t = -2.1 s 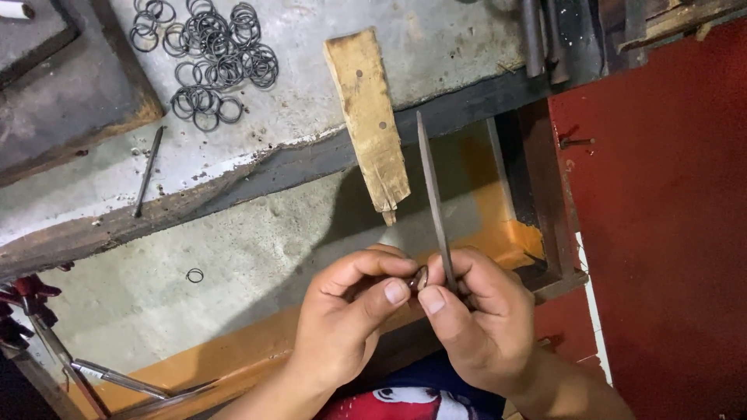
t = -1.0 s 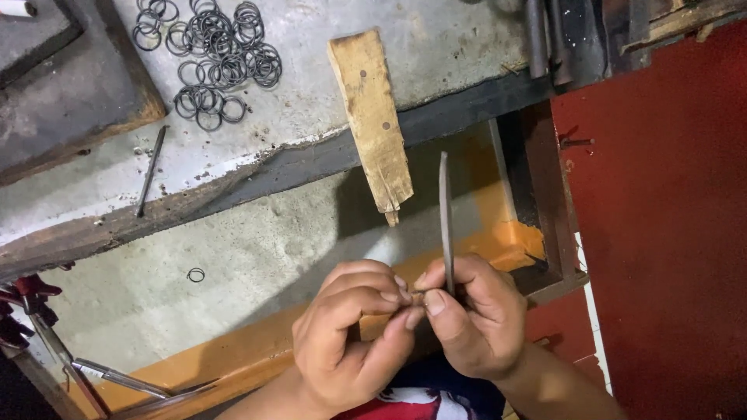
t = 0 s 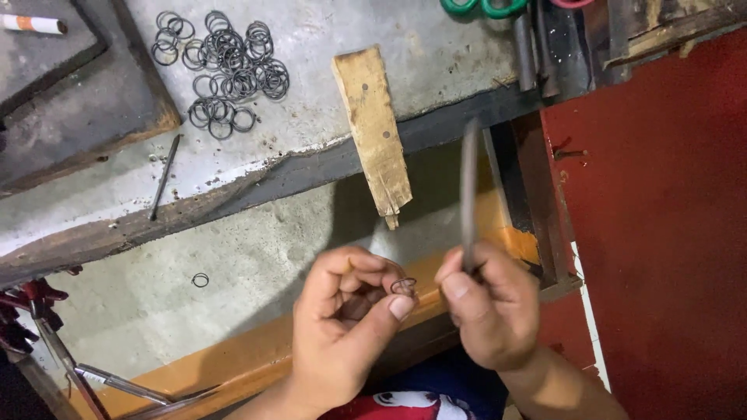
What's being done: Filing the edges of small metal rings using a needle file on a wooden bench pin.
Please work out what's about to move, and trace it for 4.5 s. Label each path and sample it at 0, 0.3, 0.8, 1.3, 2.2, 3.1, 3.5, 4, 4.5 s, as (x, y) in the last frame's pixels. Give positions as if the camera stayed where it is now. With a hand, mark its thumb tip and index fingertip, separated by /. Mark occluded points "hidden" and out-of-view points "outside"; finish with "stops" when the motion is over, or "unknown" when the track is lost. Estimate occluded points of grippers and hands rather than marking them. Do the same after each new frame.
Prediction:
metal needle file: (469, 198) (438, 270) (452, 303) (449, 330) (397, 341) (367, 382) (377, 350) (388, 329) (390, 263)
small dark metal ring: (404, 287) (414, 310) (424, 369) (422, 406) outside outside (341, 392) (334, 415) (249, 359)
small dark metal ring: (200, 280) (200, 280) (200, 280) (200, 280) (200, 280) (200, 280) (200, 280) (200, 280) (217, 304)
left hand: (405, 301)/(383, 272) (404, 319)/(400, 282) (415, 374)/(409, 354) (408, 411)/(414, 395) outside outside (334, 360)/(349, 380) (321, 415)/(339, 393) (193, 308)/(197, 301)
right hand: (452, 275)/(443, 287) (425, 311)/(408, 291) (436, 357)/(433, 328) (435, 382)/(428, 357) (405, 419)/(402, 388) outside/(382, 398) (355, 417)/(361, 351) (376, 383)/(375, 349) (395, 310)/(390, 294)

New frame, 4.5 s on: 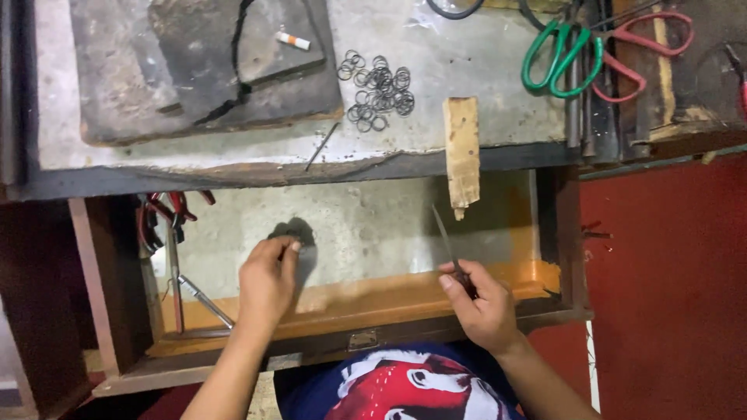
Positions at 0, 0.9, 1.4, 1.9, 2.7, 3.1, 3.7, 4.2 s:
metal needle file: (449, 247) (409, 257) (434, 266) (434, 280) (447, 260) (451, 242) (464, 261) (495, 235)
small dark metal ring: (368, 251) (302, 228) stops
small dark metal ring: (317, 247) (377, 286) (401, 308) (405, 318) (342, 257) (303, 237) stops
left hand: (293, 247)/(294, 245) (376, 296)/(368, 287) (408, 324)/(400, 305) (402, 324)/(400, 314) (335, 266)/(337, 257) (280, 232)/(285, 234) (342, 134)/(345, 135) (419, 200)/(423, 202)
right hand: (447, 281)/(443, 272) (404, 302)/(401, 272) (418, 305)/(414, 302) (416, 318)/(414, 311) (433, 302)/(427, 294) (442, 280)/(435, 275) (458, 295)/(448, 279) (478, 280)/(469, 262)

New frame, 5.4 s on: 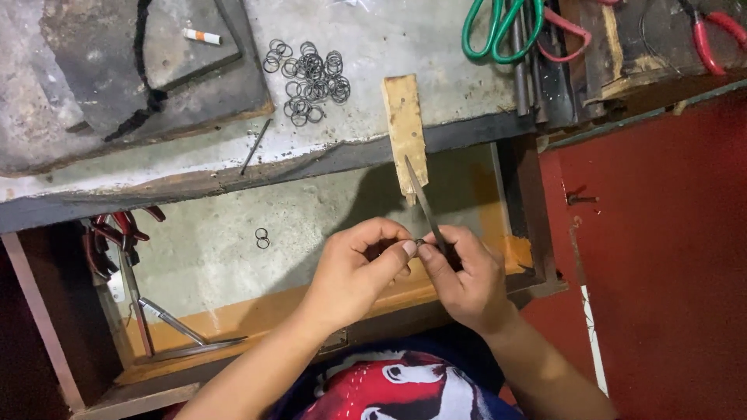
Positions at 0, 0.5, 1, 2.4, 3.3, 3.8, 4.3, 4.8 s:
metal needle file: (425, 208) (430, 199) (439, 217) (454, 254) (420, 301) (438, 274) (434, 203) (427, 188)
small dark metal ring: (418, 243) (420, 236) (423, 244) (428, 259) (429, 280) (415, 251) (403, 226) (406, 190)
left hand: (405, 245)/(411, 248) (412, 237)/(421, 234) (412, 247)/(424, 242) (418, 256)/(422, 253) (413, 272)/(415, 281) (413, 268)/(424, 269) (396, 224)/(401, 220) (395, 189)/(399, 187)
right hand: (428, 242)/(426, 239) (429, 234)/(430, 231) (431, 246)/(431, 243) (433, 270)/(436, 262) (444, 293)/(437, 273) (446, 276)/(446, 262) (446, 245)/(434, 227) (450, 240)/(449, 207)

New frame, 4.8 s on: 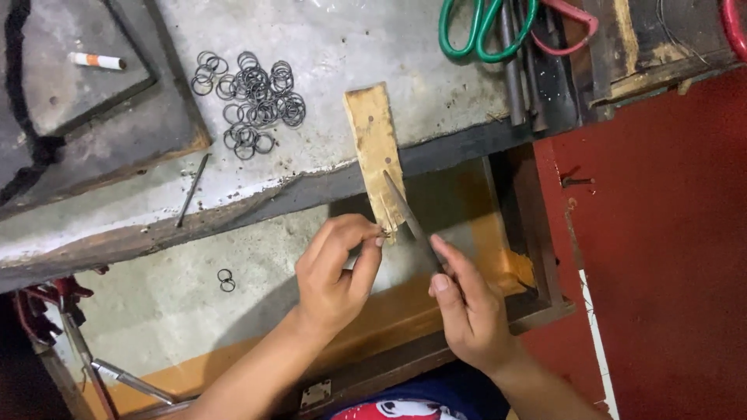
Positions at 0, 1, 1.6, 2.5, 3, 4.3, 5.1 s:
metal needle file: (411, 219) (369, 205) (365, 208) (399, 237) (362, 217) (405, 240) (413, 246)
right hand: (441, 283)/(438, 240) (415, 257)/(403, 230) (418, 248)/(397, 232) (448, 272)/(434, 256) (427, 249)/(401, 233) (463, 264)/(443, 253) (467, 267)/(451, 259)

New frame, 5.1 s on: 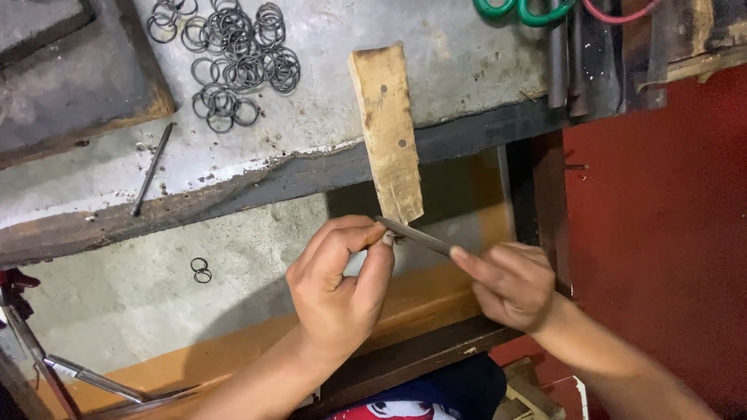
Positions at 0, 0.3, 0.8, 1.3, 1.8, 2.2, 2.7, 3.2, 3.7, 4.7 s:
metal needle file: (418, 237) (386, 215) (369, 210) (427, 238) (366, 210) (429, 239) (369, 211) (475, 233) (417, 241) (425, 248)
right hand: (477, 262)/(462, 254) (454, 256)/(437, 237) (442, 245)/(418, 227) (484, 272)/(472, 254) (442, 250)/(418, 227) (486, 268)/(475, 258) (442, 247)/(419, 229) (507, 282)/(510, 254) (464, 293)/(447, 260) (468, 298)/(453, 267)

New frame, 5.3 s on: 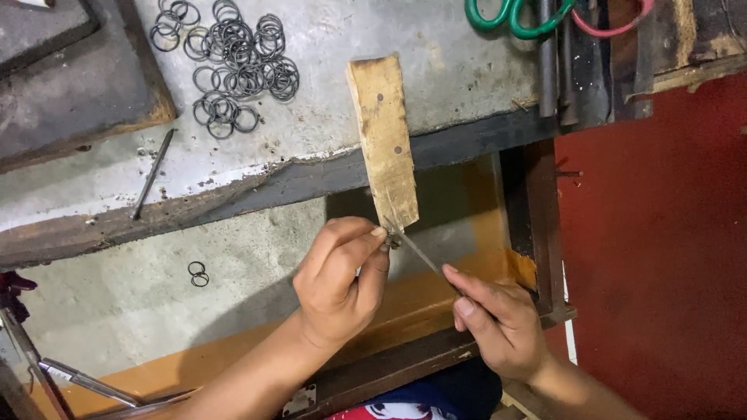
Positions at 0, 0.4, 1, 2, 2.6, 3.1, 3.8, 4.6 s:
metal needle file: (420, 253) (373, 207) (435, 241) (443, 225) (415, 252) (425, 268) (420, 271) (432, 271)
small dark metal ring: (393, 240) (392, 241) (393, 241) (375, 234) (387, 238) stops
left hand: (375, 243)/(380, 237) (376, 242)/(379, 238) (376, 242)/(378, 240) (373, 249)/(367, 237) (383, 247)/(375, 235) (383, 246)/(376, 240) (385, 249)/(370, 221) (388, 257)/(375, 238)
right hand: (460, 303)/(445, 271) (420, 275)/(407, 235) (462, 295)/(457, 261) (445, 280)/(434, 257) (445, 322)/(442, 282) (455, 334)/(453, 294) (453, 337)/(449, 299) (462, 335)/(458, 295)

